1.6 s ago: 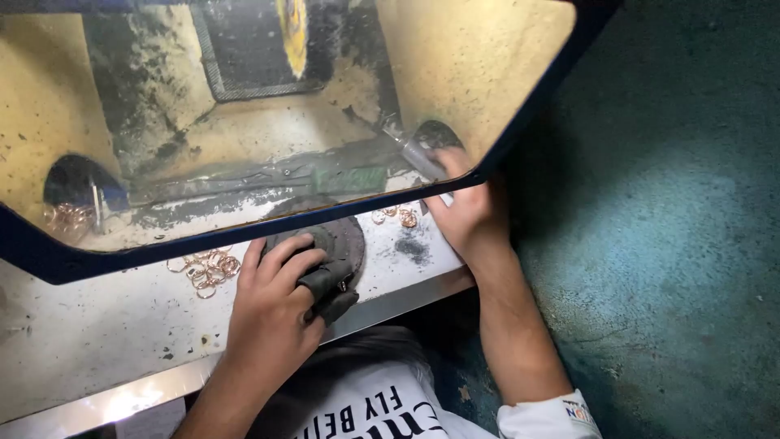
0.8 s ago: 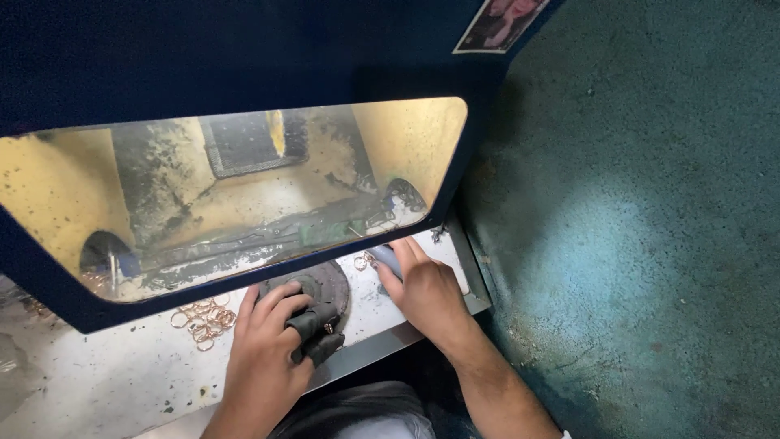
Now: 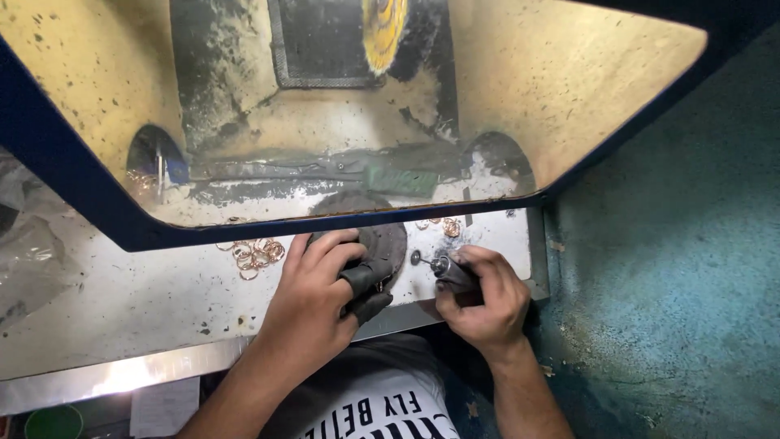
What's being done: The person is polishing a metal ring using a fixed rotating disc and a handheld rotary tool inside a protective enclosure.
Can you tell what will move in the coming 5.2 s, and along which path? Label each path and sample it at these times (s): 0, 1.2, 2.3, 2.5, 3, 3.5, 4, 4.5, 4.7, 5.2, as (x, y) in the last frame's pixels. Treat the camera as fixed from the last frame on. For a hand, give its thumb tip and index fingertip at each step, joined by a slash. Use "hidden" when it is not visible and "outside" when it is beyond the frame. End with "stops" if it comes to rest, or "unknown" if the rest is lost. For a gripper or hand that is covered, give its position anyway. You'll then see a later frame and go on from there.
handheld rotary tool: (459, 276) (435, 282) (434, 281) (432, 281) stops
left hand: (382, 300)/(374, 278) (354, 304)/(381, 276) (350, 304)/(365, 284) (356, 304)/(372, 279) (351, 306)/(369, 278) stops
right hand: (440, 282)/(461, 257) (409, 290)/(427, 263) stops

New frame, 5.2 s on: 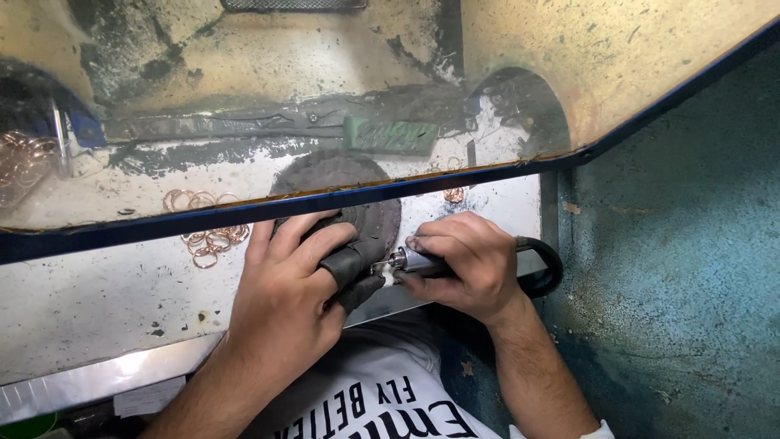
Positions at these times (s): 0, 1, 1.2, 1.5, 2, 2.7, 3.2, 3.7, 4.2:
handheld rotary tool: (427, 260) (479, 238) (479, 237) (481, 235) (484, 238) (477, 195) (470, 207) (409, 247) (447, 245)
left hand: (331, 299)/(359, 260) (367, 288)/(344, 277) (358, 289)/(352, 274) (333, 300)/(332, 303) (258, 257)/(226, 234) (291, 312)/(265, 265) (288, 306)/(260, 265) (352, 331)/(331, 266) (347, 281)/(353, 274)
right hand: (398, 274)/(420, 242) (452, 245)/(488, 221) (452, 244)/(489, 219) (452, 246)/(487, 222) (456, 245)/(488, 221) (454, 198)/(488, 206) (447, 215)/(465, 183) (381, 261)/(397, 216) (402, 265)/(424, 218)

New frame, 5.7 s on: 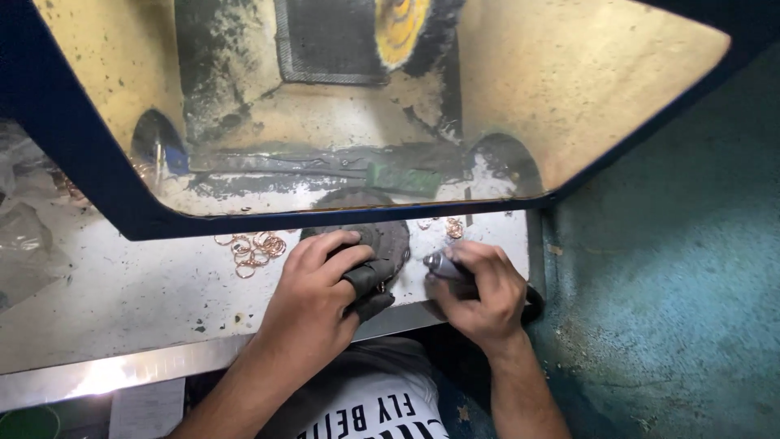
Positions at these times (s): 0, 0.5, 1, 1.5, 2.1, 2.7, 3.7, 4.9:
handheld rotary tool: (455, 271) (431, 281) (434, 279) (433, 277) (431, 277) (431, 277) (429, 278) (482, 256)
left hand: (386, 298)/(379, 273) (378, 293)/(382, 266) (349, 306)/(382, 269) (347, 305)/(373, 273) (348, 302)/(371, 277) (353, 300)/(378, 273) (365, 293)/(378, 267) (376, 295)/(373, 270)
right hand: (429, 273)/(452, 256) (406, 288)/(426, 262) (410, 286)/(427, 261) (408, 287)/(426, 260) (406, 288)/(427, 265) (407, 288)/(426, 263) (405, 288)/(423, 264) (460, 258)/(489, 243)

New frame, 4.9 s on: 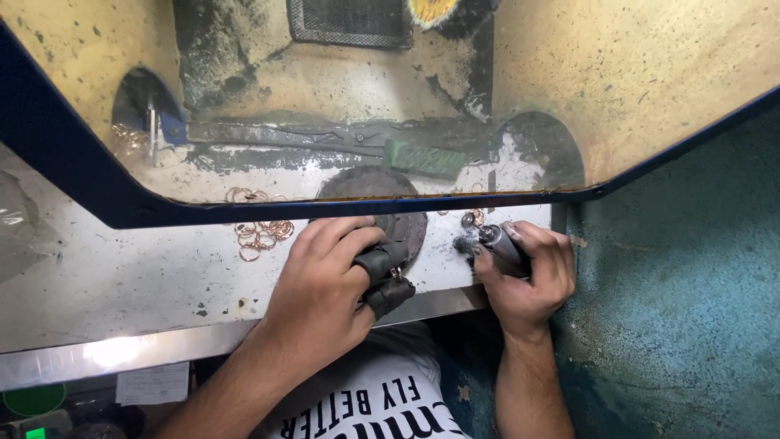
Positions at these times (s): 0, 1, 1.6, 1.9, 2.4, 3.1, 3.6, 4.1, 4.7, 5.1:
handheld rotary tool: (503, 250) (520, 242) (486, 213) (482, 222) (436, 252) (477, 212) (486, 233) (451, 276) stops
left hand: (386, 287)/(384, 261) (294, 257)/(251, 207) (307, 295)/(288, 249) (300, 293)/(284, 246) (357, 312)/(373, 265) (366, 288)/(375, 272) (400, 290)/(388, 264) (361, 287)/(378, 268) (366, 286)/(397, 258) (371, 286)/(397, 260)
right hand: (479, 252)/(511, 236) (497, 242)/(523, 227) (465, 203)/(483, 188) (459, 226)/(484, 229) (405, 260)/(436, 231) (455, 205)/(490, 202) (459, 238)/(490, 215) (420, 279)/(444, 252) stops

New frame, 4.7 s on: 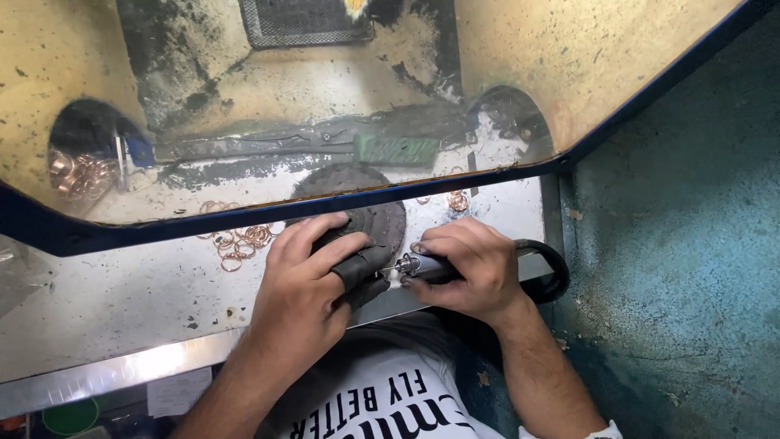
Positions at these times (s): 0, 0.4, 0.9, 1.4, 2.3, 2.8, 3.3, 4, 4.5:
handheld rotary tool: (431, 266) (430, 263) (430, 265) (431, 264) (429, 266) (426, 269) (425, 268) (470, 246) (468, 244)
left hand: (350, 287)/(375, 256) (355, 286)/(376, 258) (352, 282)/(376, 256) (355, 280)/(380, 252) (347, 284)/(371, 262) (373, 282)/(362, 265) (365, 283)/(370, 261) (370, 284)/(372, 260) (366, 283)/(361, 275)
right hand: (404, 278)/(425, 244) (403, 272)/(424, 242) (403, 278)/(423, 245) (404, 273)/(424, 243) (399, 276)/(419, 245) (398, 274)/(419, 248) (399, 275)/(417, 247) (439, 253)/(475, 233) (440, 253)/(471, 233)

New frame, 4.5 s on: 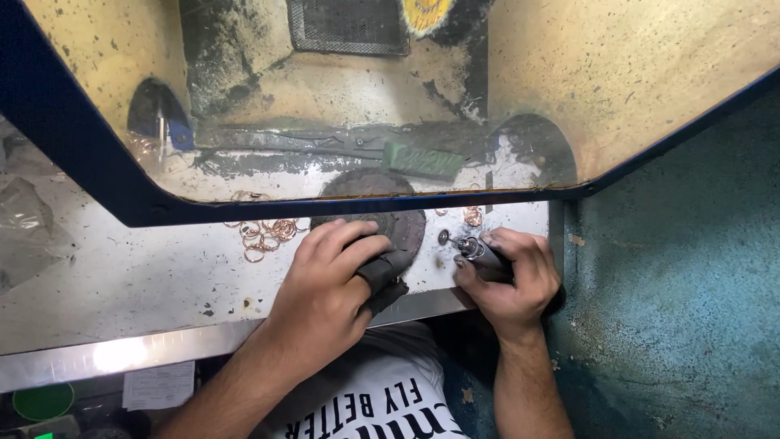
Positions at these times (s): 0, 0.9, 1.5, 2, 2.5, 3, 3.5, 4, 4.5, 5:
handheld rotary tool: (486, 256) (491, 261) (509, 223) (464, 220) (424, 260) (446, 250) (447, 252) (447, 260) (427, 273) (422, 277)
left hand: (388, 284)/(383, 276) (299, 253)/(244, 244) (276, 268)/(244, 228) (269, 274)/(247, 234) (317, 301)/(294, 251) (368, 289)/(382, 266) (376, 287)/(377, 272) (387, 286)/(375, 270) (367, 290)/(365, 271) (379, 285)/(376, 267)
right hand: (460, 262)/(489, 246) (467, 260)/(491, 241) (482, 221)/(514, 205) (448, 227)/(472, 210) (391, 264)/(429, 241) (405, 269)/(450, 229) (397, 278)/(450, 232) (413, 270)/(443, 239) (402, 280)/(425, 248) (406, 287)/(423, 253)

